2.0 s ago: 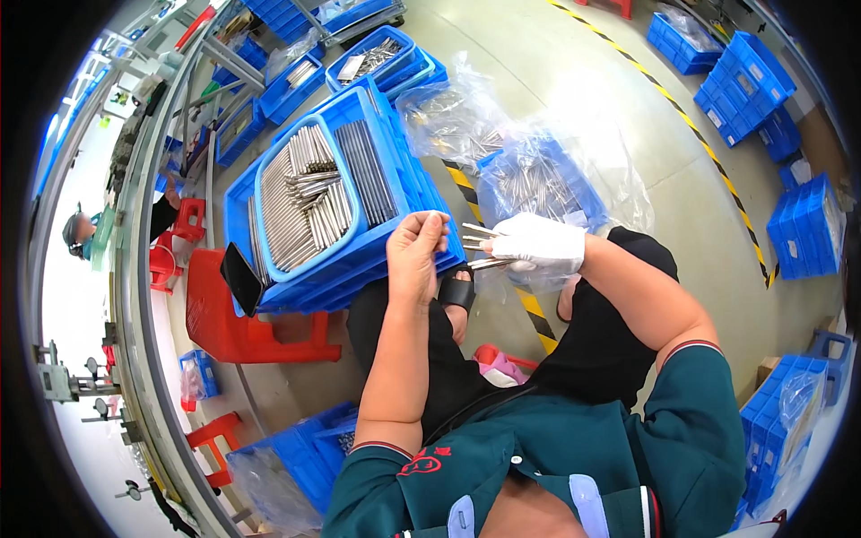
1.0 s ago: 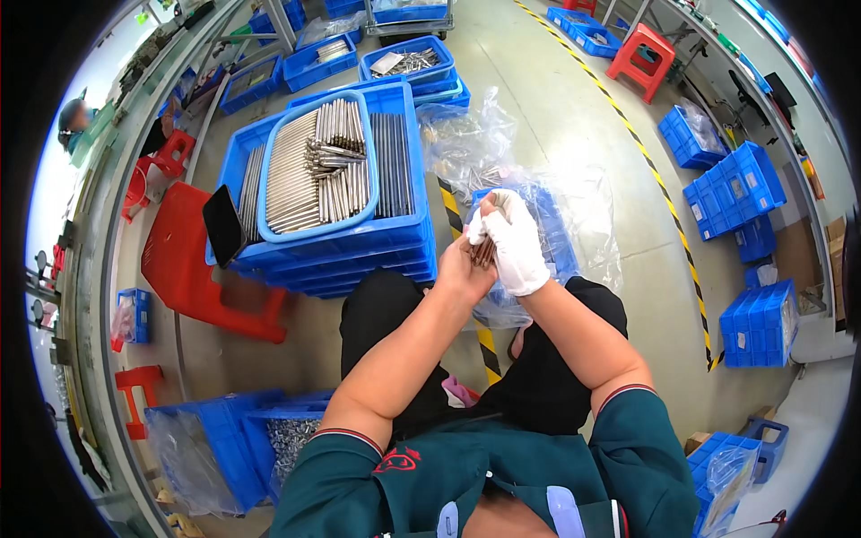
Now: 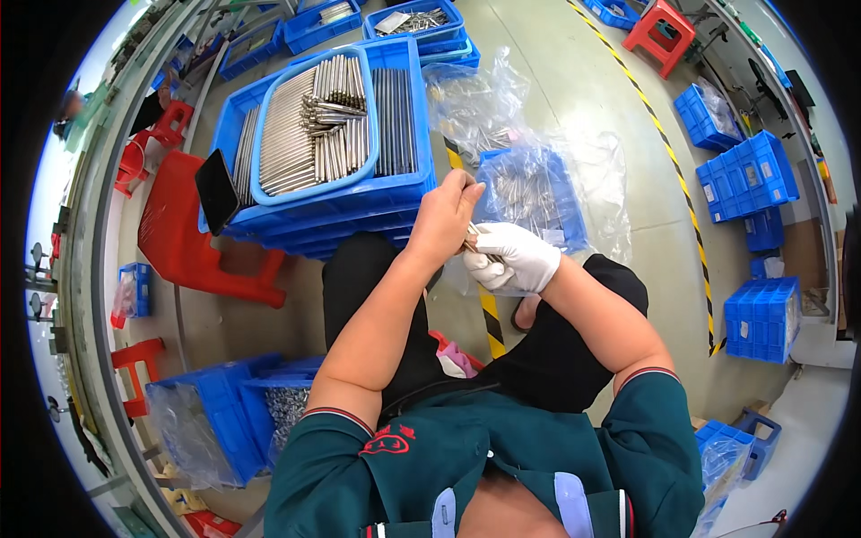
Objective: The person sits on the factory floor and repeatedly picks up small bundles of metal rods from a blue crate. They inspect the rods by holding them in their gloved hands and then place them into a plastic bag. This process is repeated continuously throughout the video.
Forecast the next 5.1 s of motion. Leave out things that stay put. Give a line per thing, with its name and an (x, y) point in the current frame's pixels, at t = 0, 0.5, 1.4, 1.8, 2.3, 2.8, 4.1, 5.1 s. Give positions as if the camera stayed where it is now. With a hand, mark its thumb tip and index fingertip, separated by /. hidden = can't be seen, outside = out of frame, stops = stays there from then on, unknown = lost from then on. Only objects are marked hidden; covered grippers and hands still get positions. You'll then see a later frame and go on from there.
bundle of metal rods: (480, 245) (486, 210) (502, 198) (501, 199) (500, 198) (499, 196) (502, 209) (487, 218)
left hand: (478, 185)/(470, 190) (460, 179)/(467, 194) (458, 185)/(469, 198) (463, 191)/(473, 193) (462, 195)/(473, 192) (469, 197)/(476, 201) (460, 194)/(463, 197) (463, 199)/(467, 208)
right hand: (472, 234)/(467, 251) (489, 221)/(489, 231) (502, 203)/(508, 218) (500, 205)/(506, 214) (500, 207)/(502, 209) (498, 202)/(502, 206) (503, 218)/(511, 220) (494, 224)/(505, 228)

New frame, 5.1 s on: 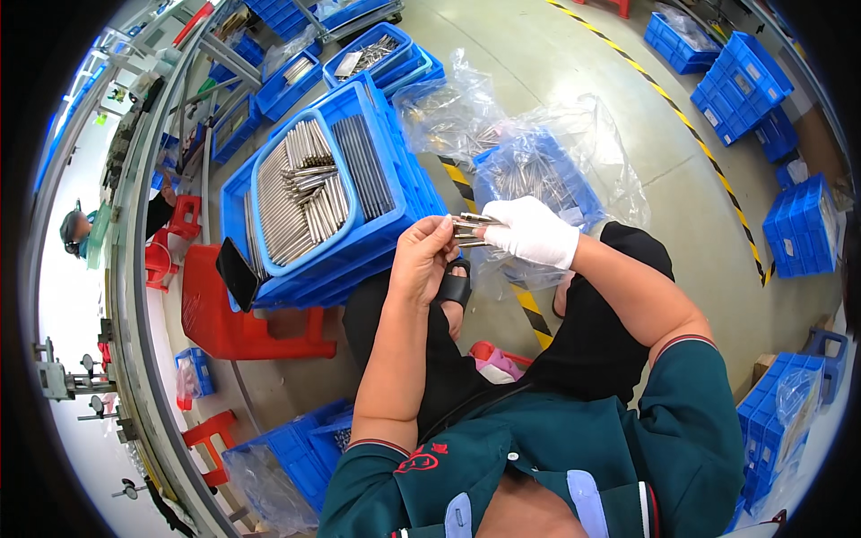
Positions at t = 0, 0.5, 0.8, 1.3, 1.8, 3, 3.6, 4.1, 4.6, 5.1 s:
bundle of metal rods: (475, 229) (481, 230) (488, 229) (476, 239) (479, 235) (485, 240) (481, 251) (473, 261) (410, 201) (333, 209)
left hand: (447, 219)/(454, 225) (455, 224)/(459, 225) (438, 218)/(445, 220) (463, 229)/(461, 230) (456, 223)/(462, 224) (444, 220)/(449, 219) (465, 231)/(468, 230) (456, 215)/(468, 221) (443, 215)/(456, 225) (439, 214)/(453, 227)
right hand: (481, 233)/(496, 233) (481, 235)/(496, 238) (483, 231)/(501, 240) (475, 237)/(495, 242) (478, 235)/(495, 241) (481, 241)/(498, 244) (478, 250)/(496, 253) (478, 281)/(475, 262) (415, 215)/(413, 200) (344, 209)/(336, 213)

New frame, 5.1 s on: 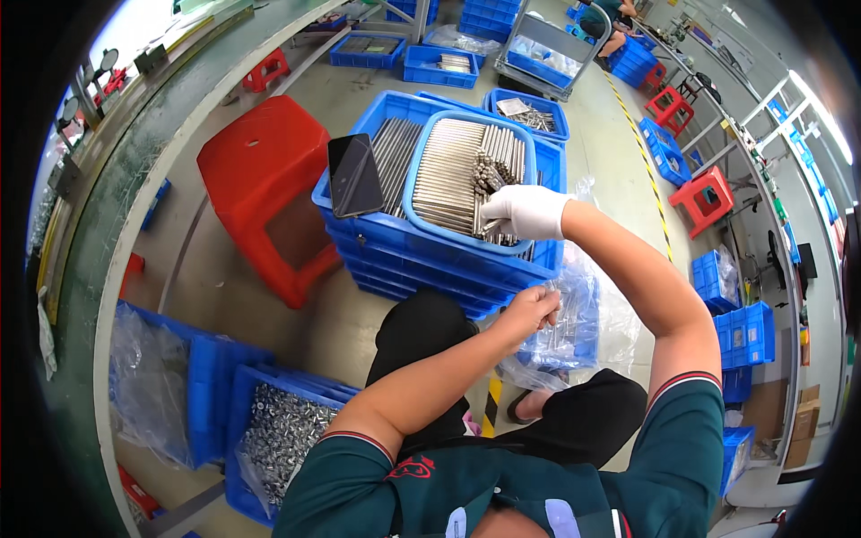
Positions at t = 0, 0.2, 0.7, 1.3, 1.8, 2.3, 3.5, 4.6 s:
left hand: (559, 294)/(557, 309) (560, 294)/(558, 310) (562, 296)/(560, 311) (566, 299)/(561, 312) (568, 302)/(564, 313) (570, 303)/(564, 314) (570, 306)/(565, 317) (572, 323)/(568, 327)
right hand: (504, 229)/(495, 225) (500, 218)/(492, 217) (499, 212)/(497, 210) (511, 196)/(497, 188) (505, 186)/(496, 171) (500, 194)/(493, 186) (505, 212)/(494, 202) (618, 278)/(616, 272)

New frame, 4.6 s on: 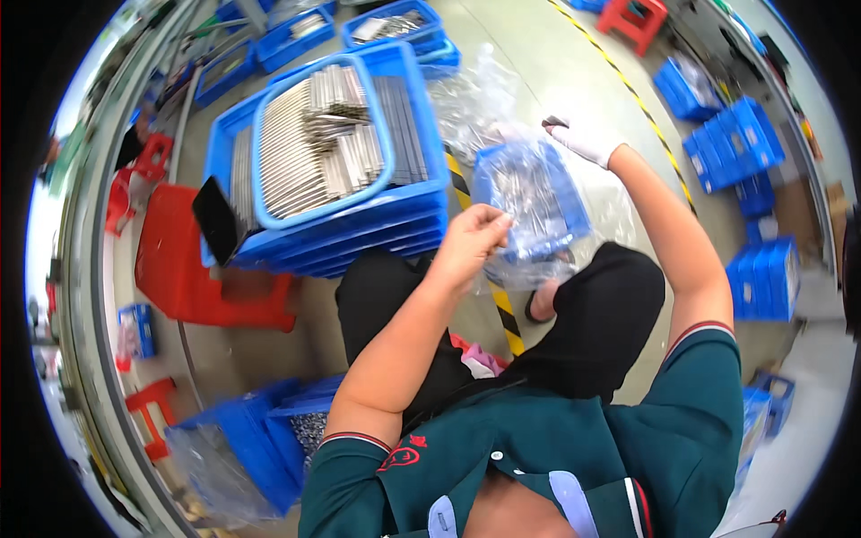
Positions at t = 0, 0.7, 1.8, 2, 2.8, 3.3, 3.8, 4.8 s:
bundle of metal rods: hidden hidden hidden hidden hidden (598, 194) (541, 195) (523, 208)
left hand: (509, 218)/(511, 224) (511, 233)/(512, 242) (498, 233)/(499, 244) (498, 229)/(501, 240) (503, 232)/(506, 243) (509, 216)/(513, 227) (500, 198)/(512, 202) (493, 193)/(497, 197)
right hand: (553, 135)/(550, 130) (553, 228)/(551, 227) (524, 217)/(524, 217) (536, 227)/(534, 227) (534, 238)/(535, 240) (596, 201)/(594, 212) (549, 207)/(554, 208) (531, 212)/(533, 225)

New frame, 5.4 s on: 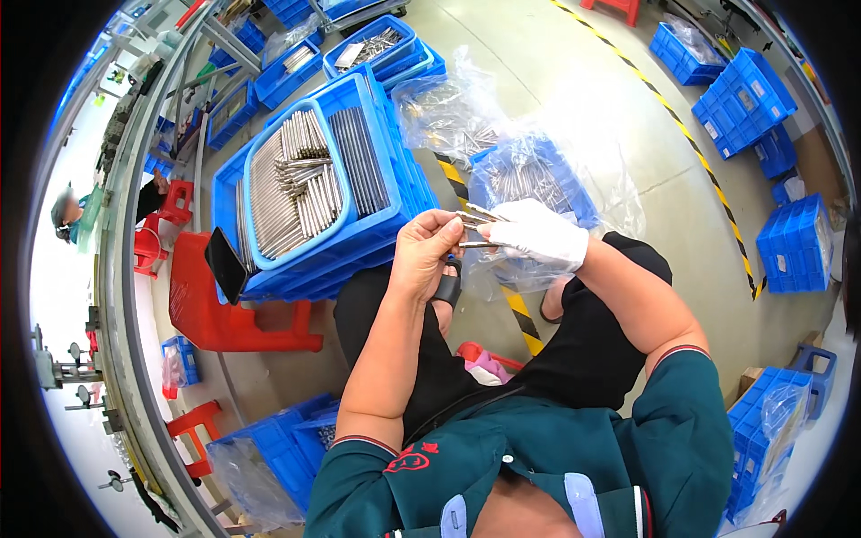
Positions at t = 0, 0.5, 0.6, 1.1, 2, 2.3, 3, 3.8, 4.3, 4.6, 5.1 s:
bundle of metal rods: (482, 227) (479, 230) (479, 230) (480, 230) (477, 233) (477, 227) (481, 239) (489, 235) (488, 266) (489, 206) (472, 222)
left hand: (457, 220)/(461, 218) (451, 215)/(457, 216) (452, 217)/(456, 219) (452, 219)/(456, 215) (451, 219)/(457, 217) (455, 217)/(459, 216) (458, 220)/(465, 219) (442, 209)/(450, 210) (473, 208)/(486, 220) (452, 201)/(475, 185) (458, 209)/(474, 210)
right hand: (484, 233)/(494, 245) (481, 238)/(496, 249) (480, 237)/(496, 248) (482, 236)/(491, 248) (478, 236)/(490, 241) (478, 231)/(490, 241) (479, 245)/(497, 249) (487, 240)/(501, 243) (467, 268)/(471, 273) (471, 189)/(467, 198) (469, 193)/(465, 198)

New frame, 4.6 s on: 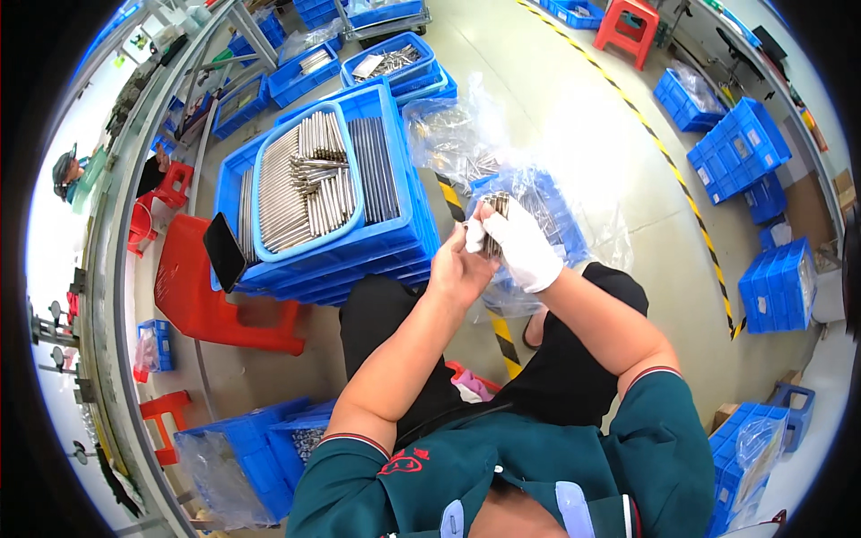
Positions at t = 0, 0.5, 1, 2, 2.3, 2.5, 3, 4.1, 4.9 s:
bundle of metal rods: (492, 229) (474, 243) (481, 270) (486, 224) (487, 224) (486, 226) (482, 226) (479, 237) (479, 241)
left hand: (456, 220)/(480, 208) (460, 229)/(475, 232) (469, 219)/(459, 225) (448, 220)/(460, 227) (452, 224)/(465, 224) (453, 227)/(465, 226) (447, 225)/(460, 226) (442, 223)/(451, 229) (449, 229)/(454, 234)
right hand: (480, 210)/(475, 218) (476, 214)/(471, 219) (472, 272)/(477, 288) (492, 237)/(502, 240) (493, 236)/(504, 239) (494, 238)/(504, 241) (490, 238)/(501, 241) (488, 246)/(495, 255) (486, 252)/(492, 263)

